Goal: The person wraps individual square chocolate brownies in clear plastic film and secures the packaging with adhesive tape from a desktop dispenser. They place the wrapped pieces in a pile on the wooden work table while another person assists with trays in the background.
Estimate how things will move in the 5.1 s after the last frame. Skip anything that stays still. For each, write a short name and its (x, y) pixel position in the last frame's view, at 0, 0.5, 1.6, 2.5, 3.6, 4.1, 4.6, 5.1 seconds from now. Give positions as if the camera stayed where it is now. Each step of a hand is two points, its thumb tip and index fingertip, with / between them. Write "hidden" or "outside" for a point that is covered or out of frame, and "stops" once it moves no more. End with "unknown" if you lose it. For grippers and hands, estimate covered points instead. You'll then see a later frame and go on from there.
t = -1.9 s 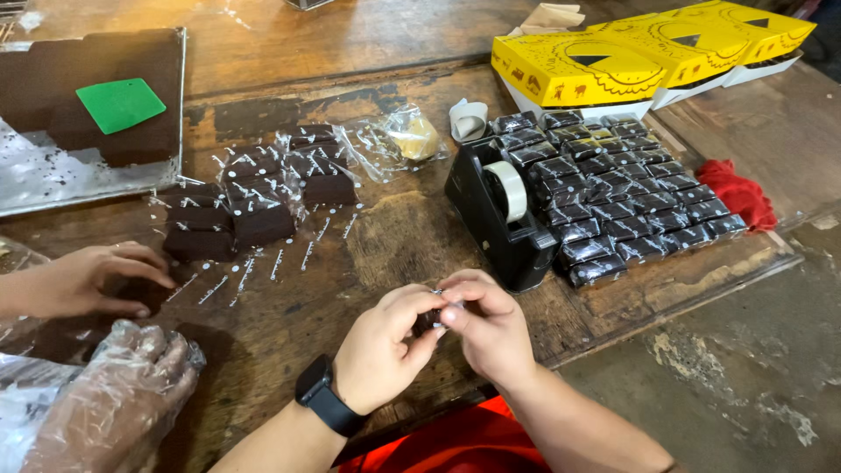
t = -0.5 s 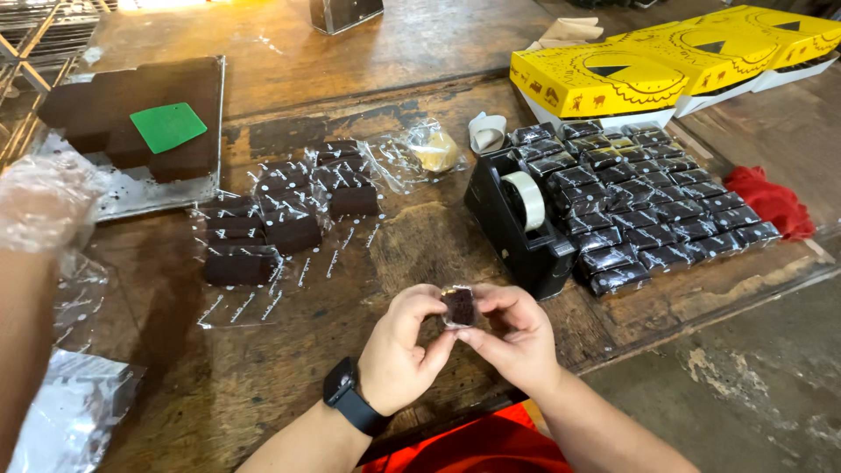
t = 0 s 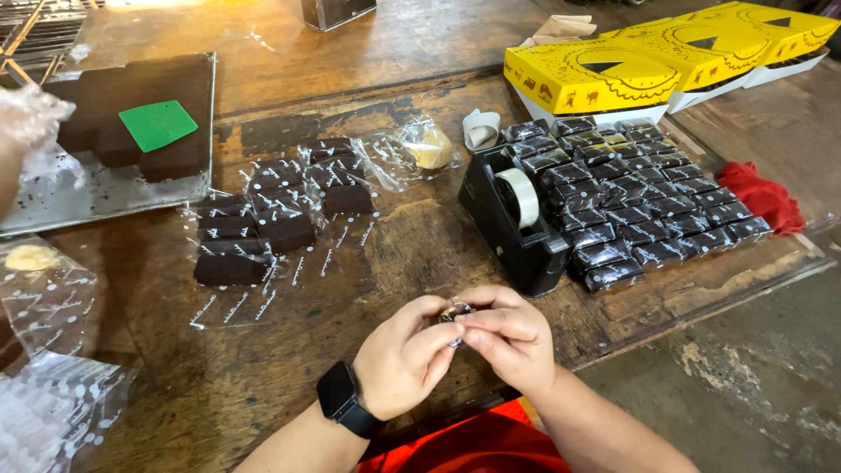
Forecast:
chocolate brownie in clear printed film: (453, 319) (454, 318) (444, 309) (462, 321) (463, 336) (648, 202) (591, 220) (591, 220)
left hand: (453, 346)/(460, 326) (453, 340)/(455, 315) (447, 331)/(442, 299) (457, 347)/(465, 312) (461, 353)/(454, 312) (444, 341)/(420, 275) (432, 305)/(410, 254) (305, 244)/(310, 219)
right hand: (468, 335)/(461, 323) (475, 327)/(464, 318) (559, 285)/(555, 298) (463, 340)/(469, 316) (489, 345)/(491, 316) (684, 188)/(705, 175) (618, 185)/(627, 186) (366, 257)/(356, 216)

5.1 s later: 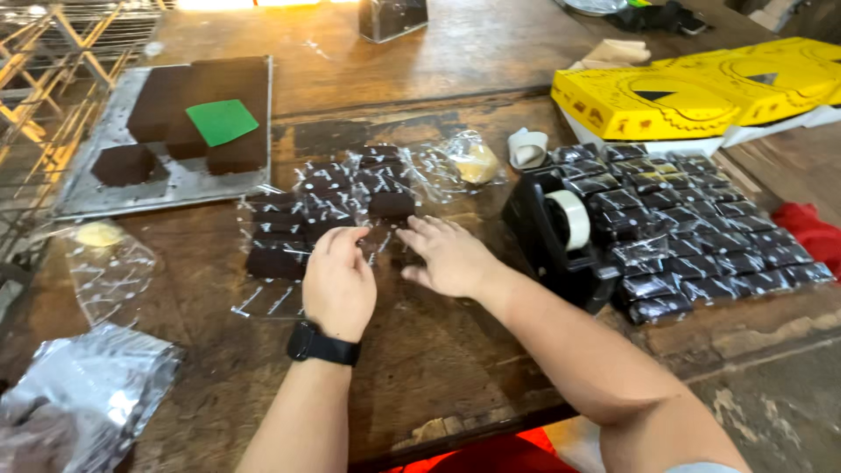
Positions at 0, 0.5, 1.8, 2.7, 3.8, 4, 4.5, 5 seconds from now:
chocolate brownie in clear printed film: (390, 205) (467, 301) (485, 381) (494, 355) (494, 357) (509, 357) (508, 368) (513, 372)
left hand: (355, 253)/(362, 229) (467, 391)/(463, 364) (501, 457)/(513, 421) (503, 449)/(505, 411) (509, 358)/(501, 345) (533, 388)/(531, 362) (516, 401)/(528, 366) (532, 412)/(535, 367)
right hand: (408, 269)/(401, 228) (492, 414)/(473, 354) (535, 321)/(545, 314) (515, 382)/(520, 330) (517, 354)/(520, 345) (522, 353)/(520, 323) (520, 355)/(509, 334) (501, 345)/(500, 341)

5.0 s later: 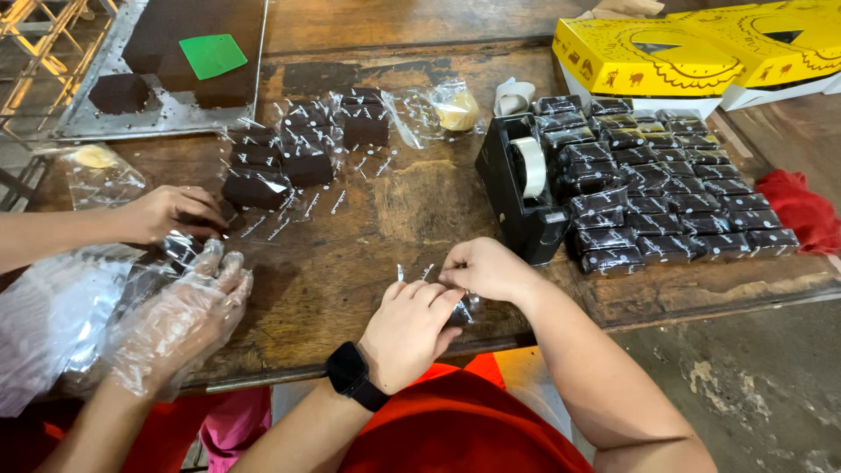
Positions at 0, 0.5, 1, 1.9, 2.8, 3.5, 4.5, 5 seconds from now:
chocolate brownie in clear printed film: (459, 307) (461, 306) (447, 301) (453, 266) (479, 242) (459, 243) (435, 239) (421, 244)
left hand: (452, 335)/(459, 294) (455, 326)/(463, 300) (445, 293)/(439, 288) (432, 296)/(409, 271) (467, 264)/(473, 239) (444, 275)/(455, 258) (442, 253)/(437, 242) (427, 262)/(424, 241)
right hand: (444, 279)/(446, 277) (457, 277)/(462, 279) (456, 297)/(458, 290) (468, 293)/(480, 285) (481, 275)/(494, 246) (471, 253)/(470, 238) (537, 184)/(536, 192) (531, 194)/(527, 192)

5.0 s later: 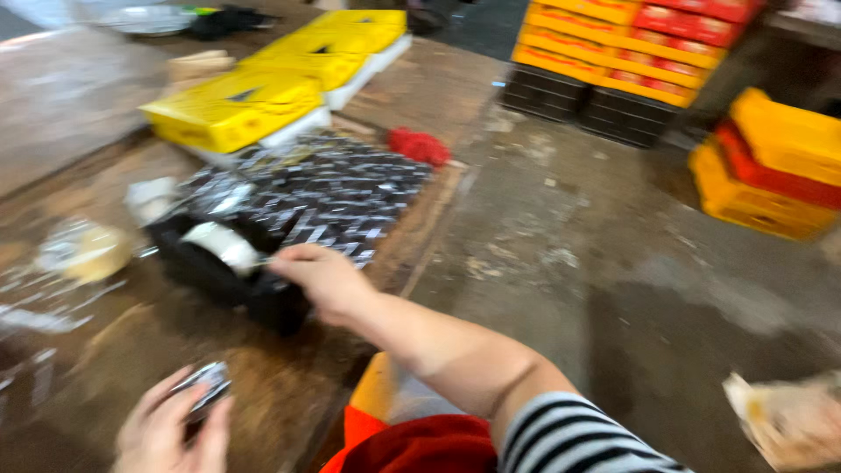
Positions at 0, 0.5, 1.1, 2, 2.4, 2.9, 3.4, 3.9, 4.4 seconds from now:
chocolate brownie in clear printed film: (200, 390) (215, 378) (238, 383) (258, 388) (268, 390) (267, 392) (214, 382) (247, 369) (248, 382)
left hand: (223, 399)/(200, 385) (232, 392)/(211, 373) (255, 394)/(229, 367) (270, 400)/(250, 378) (274, 407)/(241, 373) (277, 412)/(227, 355) (227, 397)/(176, 355) (265, 400)/(202, 356) (254, 409)/(243, 385)
right hand: (272, 260)/(268, 261) (311, 257)/(312, 261) (269, 371)/(257, 369) (275, 369)/(270, 360) (271, 358)/(269, 340) (274, 360)/(263, 333) (249, 411)/(231, 361) (265, 397)/(261, 335) (269, 403)/(255, 373)

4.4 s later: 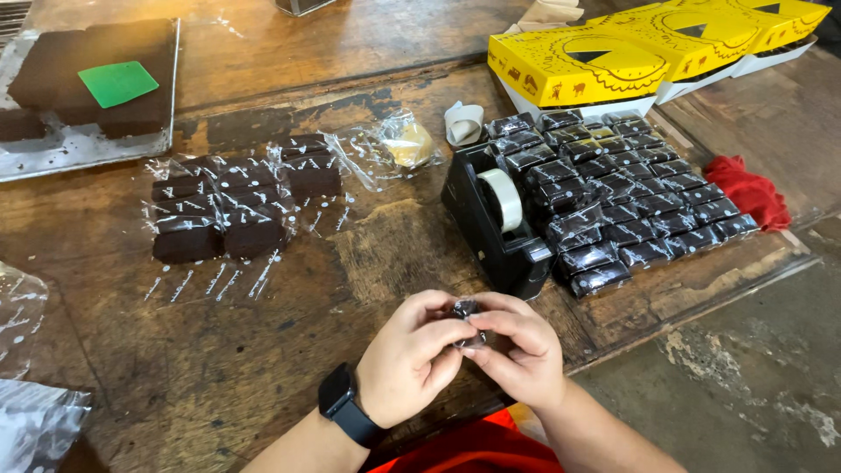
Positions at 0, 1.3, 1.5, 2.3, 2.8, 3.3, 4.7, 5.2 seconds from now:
chocolate brownie in clear printed film: (467, 325) (464, 332) (459, 328) (454, 326) (458, 338) (472, 347) (623, 208) (615, 208)
left hand: (460, 349)/(468, 326) (462, 361)/(469, 336) (455, 355)/(461, 329) (456, 344)/(450, 309) (462, 357)/(460, 322) (469, 369)/(467, 326) (470, 359)/(462, 301) (393, 306)/(400, 296)
right hand: (468, 351)/(474, 320) (537, 231)/(525, 238) (531, 228)/(525, 235) (522, 331)/(508, 328) (477, 335)/(474, 321) (489, 332)/(500, 310) (639, 195)/(644, 200) (410, 297)/(405, 281)

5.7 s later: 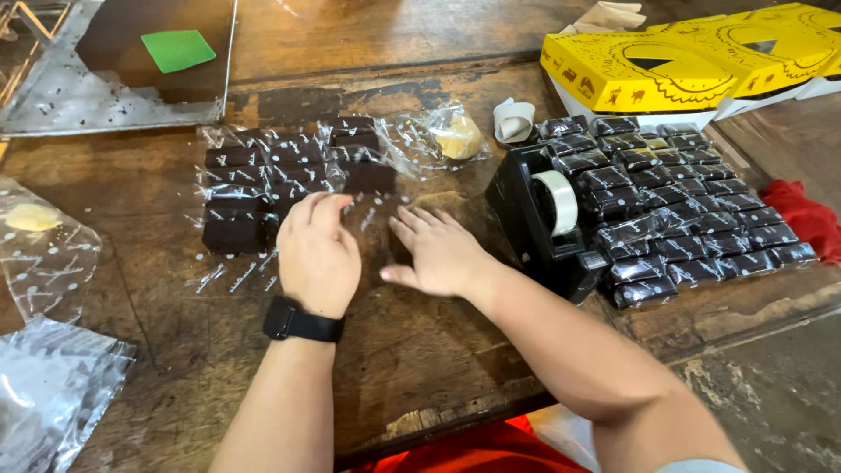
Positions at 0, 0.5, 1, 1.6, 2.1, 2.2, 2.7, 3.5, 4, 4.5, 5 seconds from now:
chocolate brownie in clear printed film: (369, 179) (457, 312) (456, 314) (449, 320) (461, 321) (456, 316) (443, 314) (447, 325) (457, 332) (476, 338) (459, 343)
left hand: (335, 227)/(342, 201) (459, 326)/(455, 317) (472, 441)/(461, 386) (457, 411)/(459, 389) (465, 351)/(460, 345) (463, 332)/(454, 329) (450, 320)/(444, 316) (456, 351)/(473, 313) (449, 355)/(472, 321) (451, 362)/(469, 341) (454, 358)/(466, 332)
right hand: (381, 271)/(394, 213) (476, 459)/(474, 377) (487, 349)/(490, 312) (485, 344)/(458, 293) (483, 366)/(476, 320) (474, 352)/(481, 326) (474, 317)/(478, 310) (485, 312)/(480, 296) (476, 307)/(468, 291) (463, 308)/(461, 304) (477, 347)/(481, 342)

